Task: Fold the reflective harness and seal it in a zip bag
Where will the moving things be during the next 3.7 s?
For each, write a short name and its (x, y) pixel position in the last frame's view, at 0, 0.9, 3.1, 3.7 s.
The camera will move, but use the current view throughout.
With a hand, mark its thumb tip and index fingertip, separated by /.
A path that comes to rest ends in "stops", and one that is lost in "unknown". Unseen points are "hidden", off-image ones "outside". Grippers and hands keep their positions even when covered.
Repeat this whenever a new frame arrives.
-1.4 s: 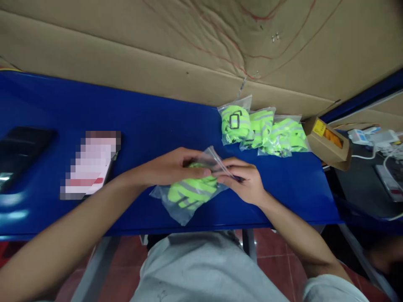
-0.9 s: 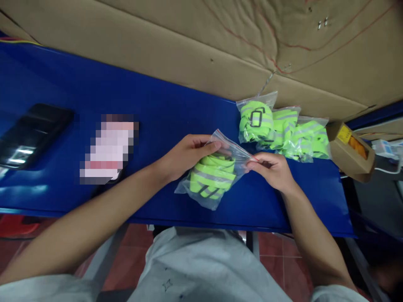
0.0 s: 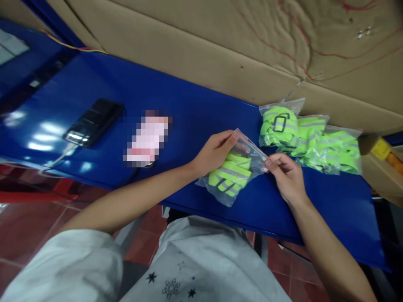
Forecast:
zip bag with neon yellow reflective harness: (232, 170) (234, 181) (243, 121) (247, 122)
left hand: (242, 132)/(247, 146) (251, 145)/(254, 149) (229, 106)/(229, 93) (241, 114)/(241, 99)
right hand: (265, 160)/(265, 164) (257, 163)/(260, 169) (210, 196)/(225, 193) (210, 184)/(212, 178)

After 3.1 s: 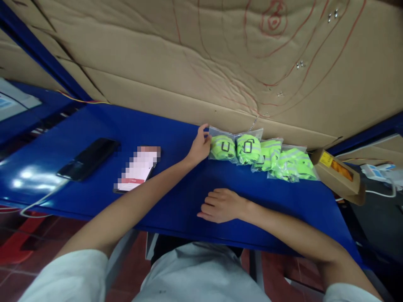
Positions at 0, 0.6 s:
left hand: (210, 137)/(209, 128) (219, 143)/(218, 132)
right hand: (197, 215)/(211, 211) (197, 203)/(199, 199)

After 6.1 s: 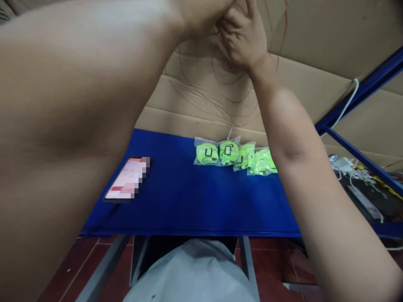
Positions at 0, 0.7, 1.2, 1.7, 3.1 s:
left hand: (224, 10)/(226, 4) (227, 89)/(233, 73) (202, 147)/(201, 146) (207, 154)/(204, 139) (213, 167)/(207, 152)
right hand: (224, 39)/(238, 52) (225, 103)/(216, 94) (212, 183)/(206, 178) (217, 173)/(211, 172) (222, 166)/(221, 155)

